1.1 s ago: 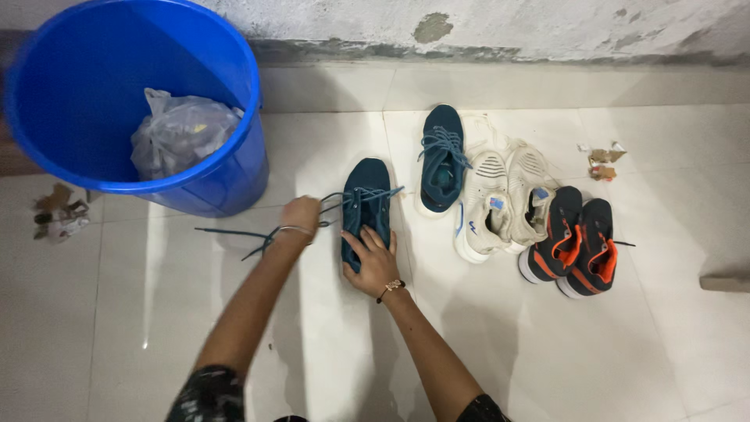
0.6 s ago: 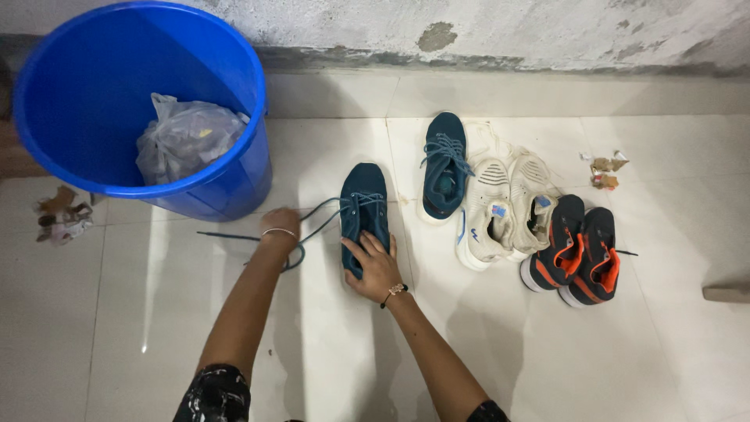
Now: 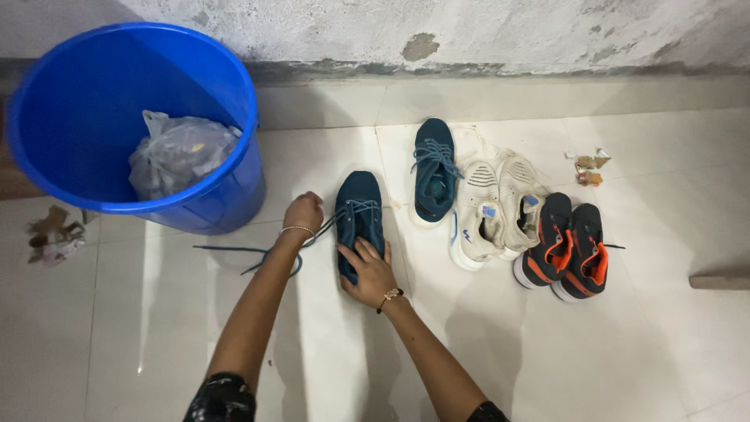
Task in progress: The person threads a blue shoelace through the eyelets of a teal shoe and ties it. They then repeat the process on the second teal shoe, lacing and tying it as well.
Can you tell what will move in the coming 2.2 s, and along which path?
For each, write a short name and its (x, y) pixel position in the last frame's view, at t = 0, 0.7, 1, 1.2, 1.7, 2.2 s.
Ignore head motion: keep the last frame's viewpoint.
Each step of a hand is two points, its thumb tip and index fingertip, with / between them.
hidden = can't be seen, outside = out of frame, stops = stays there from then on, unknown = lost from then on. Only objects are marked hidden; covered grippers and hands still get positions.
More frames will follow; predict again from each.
blue shoelace: (307, 234) (314, 243) (310, 227) (317, 234) (323, 221) (321, 224)
left hand: (320, 204)/(318, 202) (336, 199)/(345, 204) (292, 183)/(302, 182) (276, 193)/(282, 194) (371, 211)/(374, 203) (364, 214)/(363, 212)
right hand: (343, 280)/(341, 246) (324, 256)/(343, 219) (366, 239)/(359, 234) (411, 241)/(410, 239) (378, 207)/(379, 204) (380, 218)/(382, 210)

